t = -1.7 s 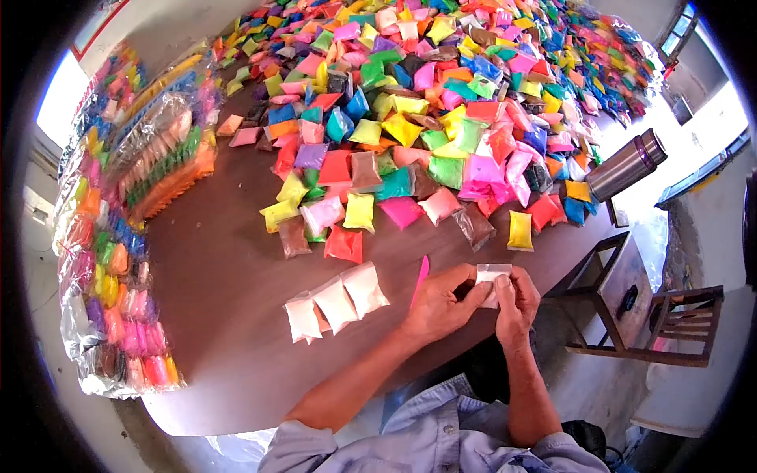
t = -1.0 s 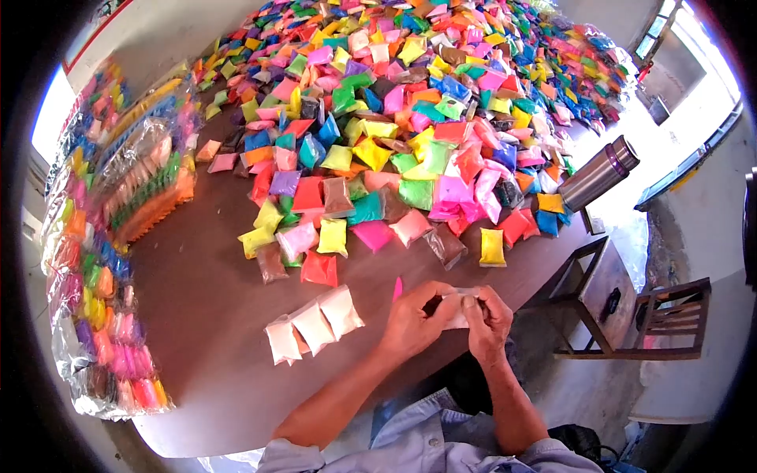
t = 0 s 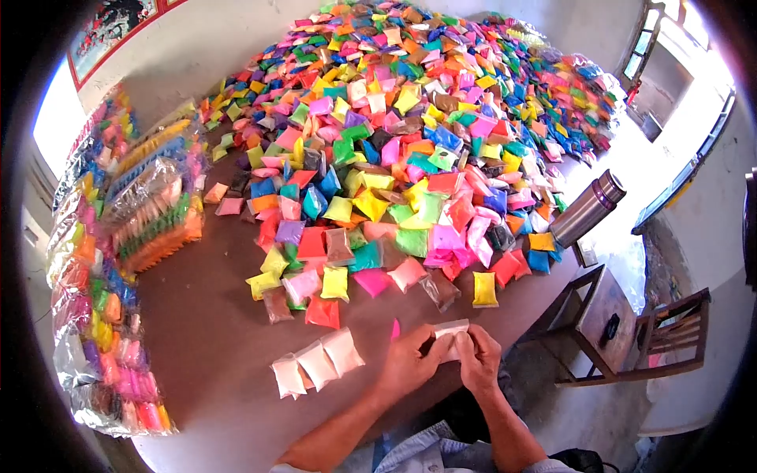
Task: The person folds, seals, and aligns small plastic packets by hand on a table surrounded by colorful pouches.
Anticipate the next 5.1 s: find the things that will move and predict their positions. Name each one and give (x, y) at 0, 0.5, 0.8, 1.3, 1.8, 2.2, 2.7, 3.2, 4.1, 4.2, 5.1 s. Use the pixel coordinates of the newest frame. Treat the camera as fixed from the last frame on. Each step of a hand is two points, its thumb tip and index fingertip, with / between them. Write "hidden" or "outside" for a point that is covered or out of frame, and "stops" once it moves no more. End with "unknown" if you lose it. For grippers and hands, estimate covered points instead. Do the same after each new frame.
left hand: (447, 339)/(435, 344) (454, 340)/(440, 343) (458, 343)/(448, 342) (456, 346)/(449, 334) (456, 345)/(451, 336) (450, 341)/(445, 337) (449, 341)/(445, 339) (442, 338)/(442, 340) (447, 338)/(443, 340) (445, 340)/(441, 343) (430, 353)/(427, 342)
right hand: (462, 335)/(457, 330) (462, 334)/(454, 331) (469, 334)/(462, 330) (467, 334)/(461, 328) (468, 333)/(462, 332) (467, 333)/(460, 333) (464, 336)/(461, 332) (460, 337)/(457, 334) (461, 337)/(461, 329) (460, 338)/(461, 328) (464, 351)/(461, 344)

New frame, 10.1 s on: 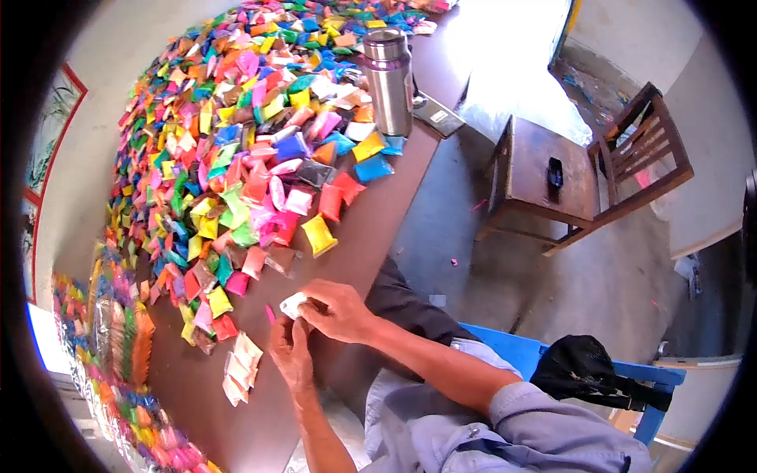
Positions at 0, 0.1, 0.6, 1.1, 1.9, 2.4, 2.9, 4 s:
small pale pink plastic packet: (295, 306) (293, 307) (299, 304) (298, 306) (301, 310) (299, 313) (299, 314) (317, 285)
left hand: (297, 319)/(299, 319) (298, 318)/(299, 322) (303, 321)/(298, 313) (299, 320)/(296, 314) (304, 323)/(297, 322) (300, 323)/(297, 321) (296, 322)/(296, 316) (303, 287)/(306, 292)
right hand: (303, 309)/(302, 300) (302, 309)/(301, 300) (305, 304)/(300, 295) (304, 306)/(296, 297) (305, 305)/(301, 301) (304, 308)/(301, 303) (303, 311)/(300, 303) (321, 287)/(321, 279)

